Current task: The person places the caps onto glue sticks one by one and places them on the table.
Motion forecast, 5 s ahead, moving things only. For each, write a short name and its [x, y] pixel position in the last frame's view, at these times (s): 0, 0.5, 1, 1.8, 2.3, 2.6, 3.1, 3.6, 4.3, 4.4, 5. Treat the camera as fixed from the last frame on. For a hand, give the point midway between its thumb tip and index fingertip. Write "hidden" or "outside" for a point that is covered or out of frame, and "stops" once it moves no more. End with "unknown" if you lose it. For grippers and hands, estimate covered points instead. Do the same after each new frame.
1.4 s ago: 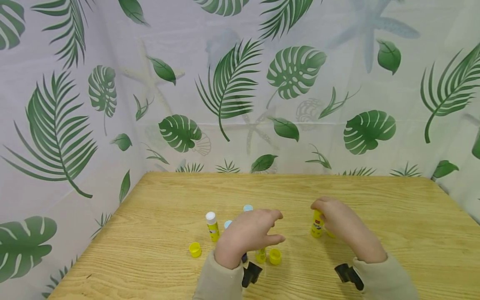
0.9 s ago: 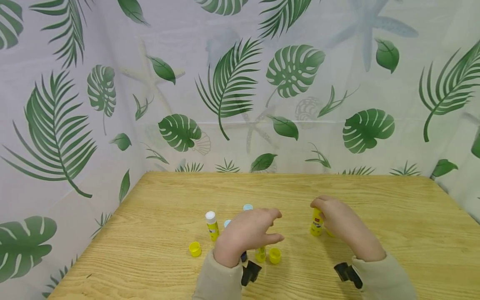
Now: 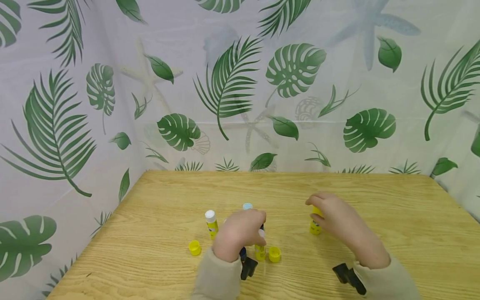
yellow glue stick: [260, 247] [260, 251] [260, 251] [267, 227] [269, 221] [271, 214] [273, 211] [275, 211] [275, 214] [275, 215] [272, 210]
yellow glue stick cap: [275, 254] [275, 254] [275, 254] [275, 254] [275, 254] [275, 254] [275, 254] [274, 256] [274, 247] [275, 242] [291, 215]
left hand: [270, 229] [265, 234] [265, 232] [276, 216] [278, 212] [277, 206] [280, 203] [280, 204] [282, 208] [280, 212] [276, 207]
right hand: [310, 206] [304, 213] [301, 216] [297, 217] [288, 227] [282, 234] [277, 245] [278, 250] [277, 238] [277, 234] [290, 213]

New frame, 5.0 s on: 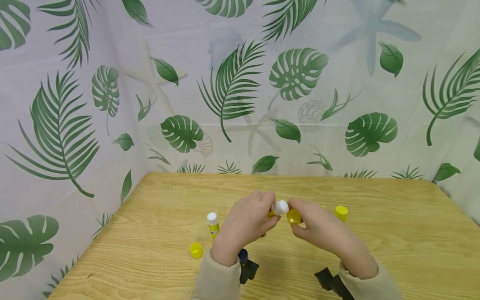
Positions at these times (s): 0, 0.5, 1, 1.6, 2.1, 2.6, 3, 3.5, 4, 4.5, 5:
yellow glue stick cap: [294, 217] [295, 215] [299, 213] [295, 214] [292, 216] [293, 215] [293, 214] [290, 206] [287, 204] [284, 201] [285, 200]
left hand: [279, 208] [280, 208] [283, 210] [289, 214] [288, 213] [289, 213] [290, 212] [285, 206] stops

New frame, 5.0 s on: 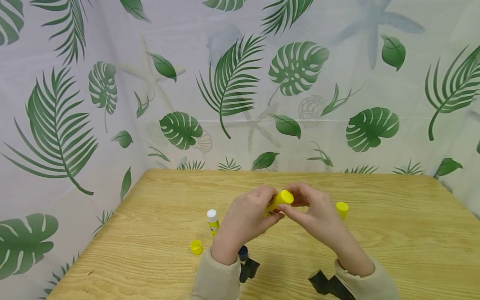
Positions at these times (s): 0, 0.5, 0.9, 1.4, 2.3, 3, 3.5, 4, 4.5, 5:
yellow glue stick: [274, 205] [283, 205] [287, 208] [293, 211] [296, 219] stops
yellow glue stick cap: [285, 197] [292, 196] [293, 197] [296, 200] [297, 206] stops
right hand: [285, 196] [292, 195] [293, 196] [296, 199] [298, 204] [298, 204] [299, 202] stops

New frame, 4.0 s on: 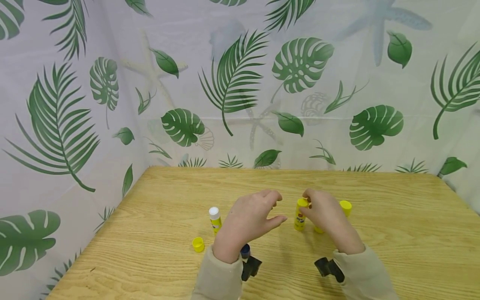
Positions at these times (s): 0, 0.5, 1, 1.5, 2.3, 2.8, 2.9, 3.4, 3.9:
left hand: [287, 205] [287, 206] [282, 206] [274, 201] [268, 199] [266, 200] [265, 201] [264, 203] [263, 205]

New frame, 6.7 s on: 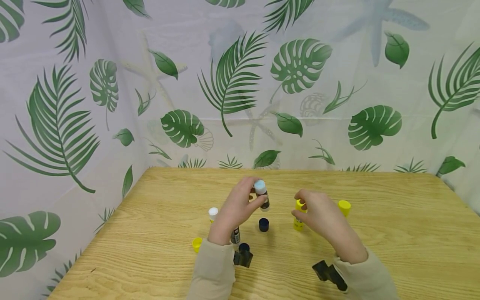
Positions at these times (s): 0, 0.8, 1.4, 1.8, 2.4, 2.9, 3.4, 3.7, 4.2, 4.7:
dark blue glue stick cap: [264, 224] [264, 224] [264, 224] [264, 224] [264, 224] [263, 226] [267, 232] [267, 229] [275, 222] [287, 214]
right hand: [297, 202] [296, 203] [288, 205] [275, 210] [267, 215] [264, 223] [272, 226] [272, 224] [275, 217] [287, 208]

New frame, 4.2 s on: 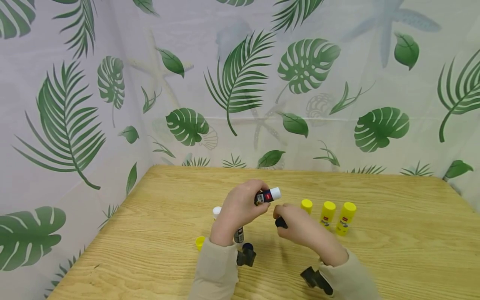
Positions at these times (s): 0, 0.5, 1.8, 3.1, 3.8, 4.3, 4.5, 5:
black glue stick: [266, 197] [269, 199] [277, 205] [278, 203] [282, 204] [282, 204] [280, 201] [279, 199]
dark blue glue stick cap: [281, 223] [294, 215] [298, 205] [295, 201] [298, 200] [298, 201] [296, 197] [293, 192]
left hand: [273, 193] [276, 195] [283, 203] [287, 200] [292, 200] [292, 200] [291, 197] [288, 193]
right hand: [280, 217] [292, 209] [298, 202] [300, 198] [302, 197] [301, 197] [301, 192] [297, 187]

